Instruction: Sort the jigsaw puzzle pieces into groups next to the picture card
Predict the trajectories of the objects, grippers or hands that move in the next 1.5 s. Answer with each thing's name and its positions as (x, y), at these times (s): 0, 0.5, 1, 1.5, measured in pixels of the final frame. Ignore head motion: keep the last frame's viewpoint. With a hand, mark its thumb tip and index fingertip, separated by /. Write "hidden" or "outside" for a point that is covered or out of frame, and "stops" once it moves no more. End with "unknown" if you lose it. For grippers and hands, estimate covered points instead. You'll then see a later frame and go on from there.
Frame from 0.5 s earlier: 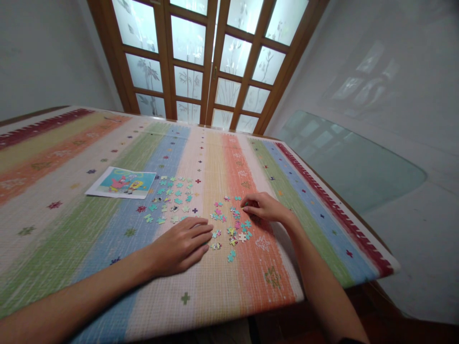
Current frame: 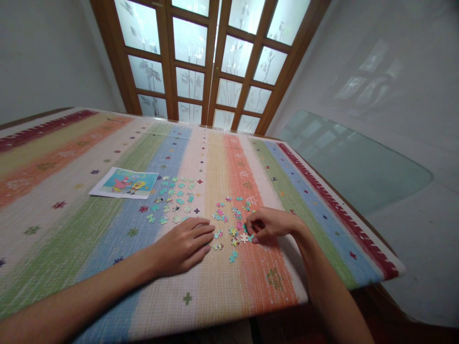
small whitish jigsaw puzzle piece: (245, 238) (244, 237) (247, 242) (238, 250)
right hand: (254, 246)/(254, 238) (245, 243)/(243, 240) (248, 238)/(249, 241) (243, 251)/(241, 257)

